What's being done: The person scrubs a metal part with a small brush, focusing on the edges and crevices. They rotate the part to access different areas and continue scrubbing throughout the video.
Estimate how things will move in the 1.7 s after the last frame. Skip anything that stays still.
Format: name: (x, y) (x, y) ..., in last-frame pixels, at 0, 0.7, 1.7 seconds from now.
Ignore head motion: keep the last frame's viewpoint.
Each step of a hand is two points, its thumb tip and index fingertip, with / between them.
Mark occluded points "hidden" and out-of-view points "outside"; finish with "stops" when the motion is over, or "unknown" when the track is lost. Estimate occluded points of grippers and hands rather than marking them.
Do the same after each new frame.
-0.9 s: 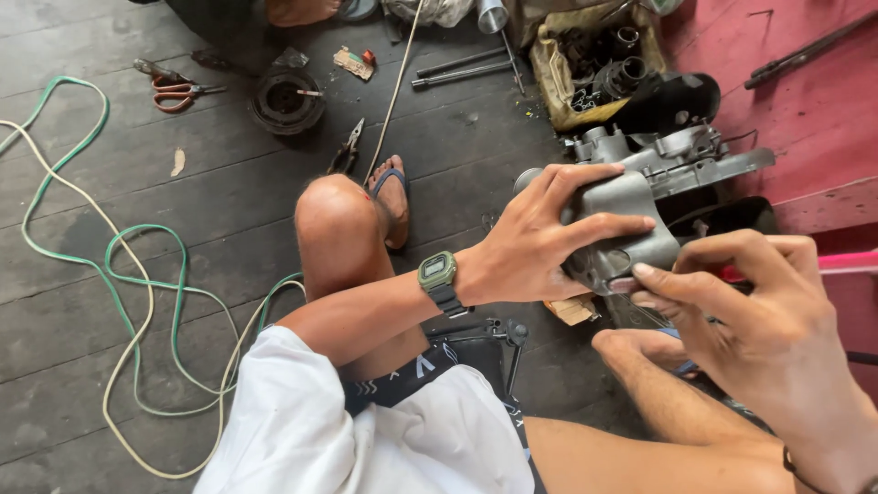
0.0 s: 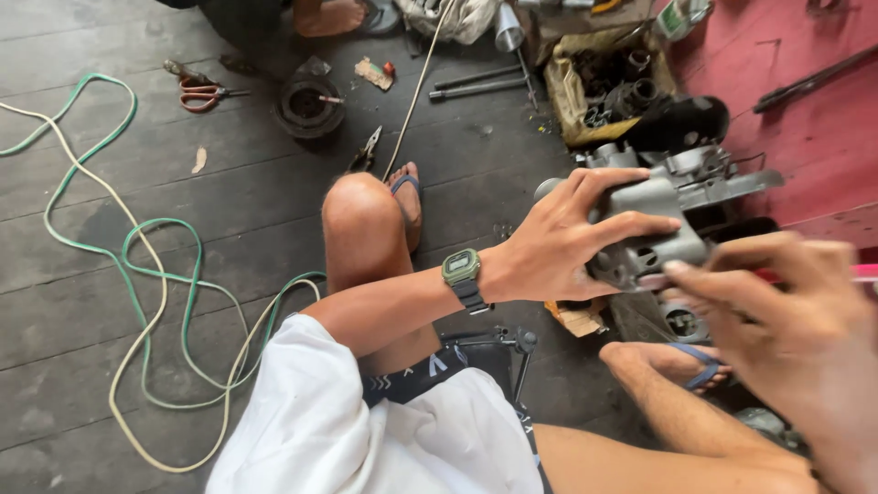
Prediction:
right hand: (691, 287)/(686, 271) (698, 295)/(702, 280) (689, 289)/(688, 271)

